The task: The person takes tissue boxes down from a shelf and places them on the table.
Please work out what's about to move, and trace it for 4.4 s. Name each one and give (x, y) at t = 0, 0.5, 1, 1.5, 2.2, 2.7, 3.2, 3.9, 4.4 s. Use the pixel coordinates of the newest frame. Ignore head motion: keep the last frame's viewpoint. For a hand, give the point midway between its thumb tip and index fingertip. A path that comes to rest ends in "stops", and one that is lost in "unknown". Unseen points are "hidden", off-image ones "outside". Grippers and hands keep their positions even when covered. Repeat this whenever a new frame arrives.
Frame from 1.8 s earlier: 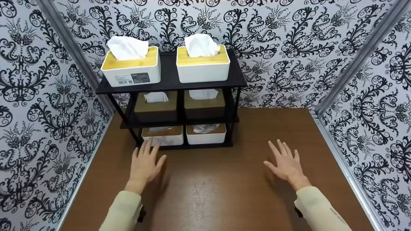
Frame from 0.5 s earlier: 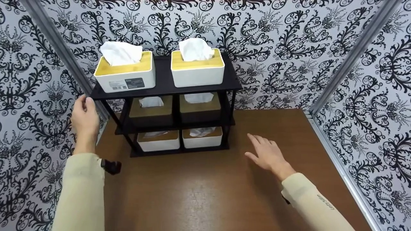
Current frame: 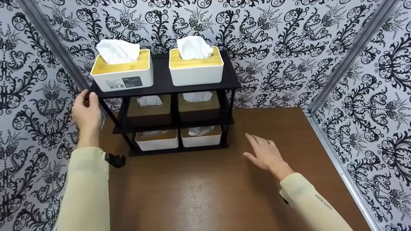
left hand: (89, 93) (90, 93) (92, 96) (94, 102) (93, 106) (94, 110) (102, 106) (102, 109) (111, 107)
right hand: (246, 145) (246, 145) (245, 145) (244, 145) (244, 145) (248, 140) (246, 129) (229, 74) (213, 64)

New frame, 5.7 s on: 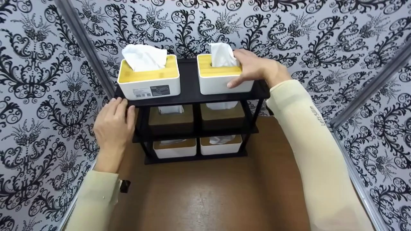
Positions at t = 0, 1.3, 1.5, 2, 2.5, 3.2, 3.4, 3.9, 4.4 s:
white tissue box with wooden lid: (224, 74) (223, 74) (223, 74) (224, 69) (237, 67) (271, 68) (284, 69) (308, 75) (318, 94)
right hand: (228, 72) (224, 77) (224, 77) (228, 71) (242, 70) (276, 74) (290, 74) (316, 79) (323, 98)

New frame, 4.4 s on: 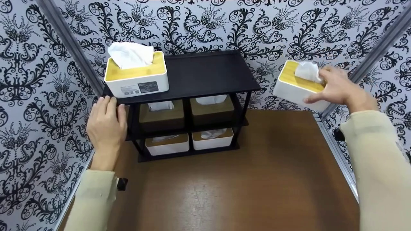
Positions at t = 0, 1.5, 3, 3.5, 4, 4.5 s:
white tissue box with wooden lid: (303, 85) (279, 135) (268, 144) (266, 143) (265, 142) (263, 139)
right hand: (308, 88) (282, 138) (271, 147) (271, 147) (270, 145) (267, 142)

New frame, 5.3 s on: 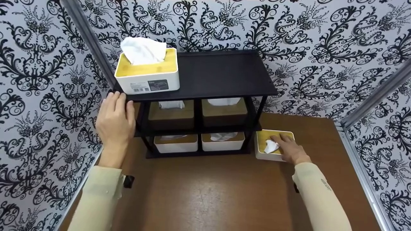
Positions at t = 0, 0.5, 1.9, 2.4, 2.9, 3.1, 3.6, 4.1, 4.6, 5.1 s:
white tissue box with wooden lid: (275, 145) (275, 146) (268, 160) stops
right hand: (278, 147) (276, 146) (313, 108) (301, 69) (254, 62) (239, 62) (202, 67) (176, 69) (164, 67) (158, 67)

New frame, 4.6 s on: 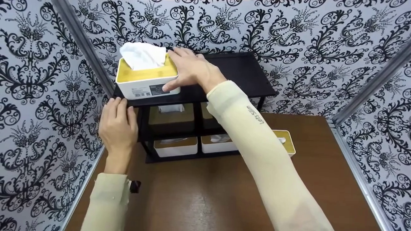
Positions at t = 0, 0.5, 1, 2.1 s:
white labeled tissue box with wooden lid: (148, 76) (148, 76) (153, 76) (167, 74)

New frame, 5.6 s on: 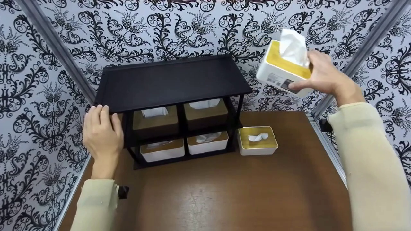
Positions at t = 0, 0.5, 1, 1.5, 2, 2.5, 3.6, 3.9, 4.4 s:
white labeled tissue box with wooden lid: (286, 69) (303, 90) (302, 119) (302, 138) (300, 150) (298, 154) (298, 152) stops
right hand: (294, 75) (309, 96) (307, 124) (306, 139) (304, 152) (305, 158) (299, 150) (296, 156) (311, 158)

